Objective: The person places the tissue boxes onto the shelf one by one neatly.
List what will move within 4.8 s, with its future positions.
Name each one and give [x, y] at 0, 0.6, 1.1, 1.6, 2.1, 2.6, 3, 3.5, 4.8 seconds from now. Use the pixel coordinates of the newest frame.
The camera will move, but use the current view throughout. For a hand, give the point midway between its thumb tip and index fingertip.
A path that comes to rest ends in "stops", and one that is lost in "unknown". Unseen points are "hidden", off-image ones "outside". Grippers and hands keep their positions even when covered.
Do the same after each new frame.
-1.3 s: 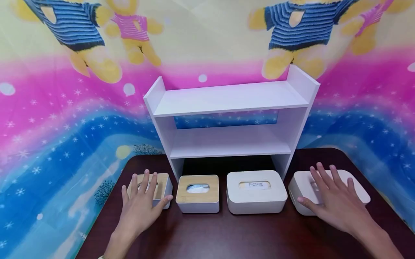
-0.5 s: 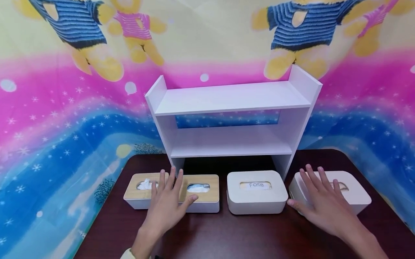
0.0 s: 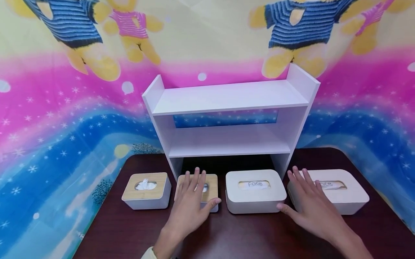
large white tissue box: [255, 191] [255, 191] [255, 191] [255, 191] [256, 190] [256, 191] [258, 190] [257, 187] [259, 168]
left hand: [214, 185] [236, 191] [239, 194] [236, 195] [234, 196] [233, 196] [235, 195] [233, 190] [231, 170]
right hand: [286, 188] [277, 192] [278, 191] [280, 193] [282, 192] [282, 191] [286, 191] [287, 185] [292, 167]

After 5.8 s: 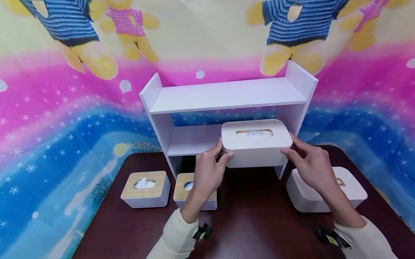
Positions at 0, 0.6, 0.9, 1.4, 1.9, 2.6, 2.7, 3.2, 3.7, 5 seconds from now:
large white tissue box: [256, 142] [255, 134] [255, 133] stops
left hand: [230, 144] [232, 135] [233, 133] [232, 131] [232, 130] [209, 149] [204, 152] [188, 169] [182, 180] [184, 194]
right hand: [290, 140] [286, 129] [287, 129] [285, 126] [284, 125] [285, 143] [283, 146] [258, 168] [232, 180] unknown

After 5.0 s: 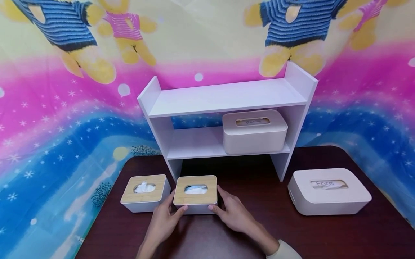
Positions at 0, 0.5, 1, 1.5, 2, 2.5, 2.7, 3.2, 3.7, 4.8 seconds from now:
small tissue box with wooden lid: [196, 194] [196, 194] [197, 190] [198, 179] [196, 167] [193, 155] [192, 151] [191, 145] [191, 140] [190, 136]
left hand: [184, 198] [185, 198] [185, 193] [184, 179] [180, 168] [177, 156] [176, 153] [174, 148] [174, 142] [172, 139]

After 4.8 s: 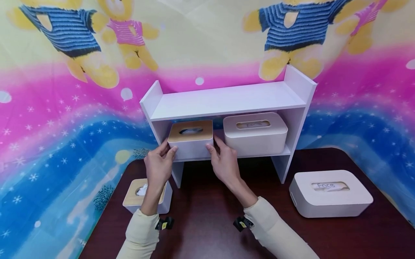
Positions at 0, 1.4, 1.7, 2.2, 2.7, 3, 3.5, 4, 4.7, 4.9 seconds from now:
small tissue box with wooden lid: [147, 196] [147, 196] [147, 196] [147, 196] [147, 196] [149, 197] [158, 201] [168, 205] [187, 203] [192, 201]
left hand: [174, 142] [153, 173] [142, 180] [130, 188] [128, 197] [136, 200] [145, 204] [153, 206] [170, 204] [175, 203]
right hand: [211, 139] [196, 181] [189, 189] [170, 200] [164, 202] [164, 203] [174, 202] [186, 202] [205, 198] [211, 198]

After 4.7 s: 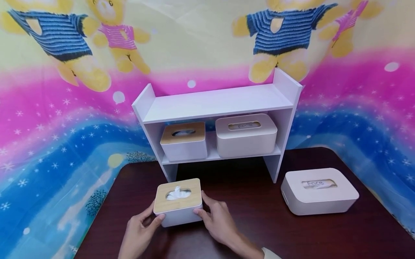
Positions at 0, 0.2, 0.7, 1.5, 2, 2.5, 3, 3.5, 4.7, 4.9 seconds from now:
small tissue box with wooden lid: [178, 202] [184, 200] [187, 195] [180, 177] [175, 162] [172, 146] [166, 130] [163, 112] [170, 95] [170, 94]
left hand: [163, 206] [168, 205] [169, 199] [160, 180] [152, 165] [149, 148] [141, 129] [137, 110] [149, 92] [149, 92]
right hand: [199, 199] [204, 198] [209, 194] [204, 175] [199, 158] [197, 142] [194, 124] [191, 108] [191, 86] [192, 86]

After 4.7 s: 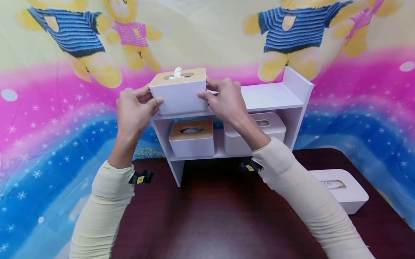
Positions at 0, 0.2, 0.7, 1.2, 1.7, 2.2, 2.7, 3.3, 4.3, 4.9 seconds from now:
large white tissue box: [335, 191] [335, 191] [335, 191] [335, 191] [335, 191] [335, 191] [335, 191] [335, 191] [335, 191] [323, 189]
left hand: [160, 89] [160, 89] [159, 90] [156, 112] [172, 152] [201, 173] [228, 183] [258, 188] [294, 193] [302, 197]
right hand: [201, 84] [202, 84] [206, 84] [232, 102] [269, 152] [288, 170] [311, 178] [354, 182] [361, 196] [354, 195]

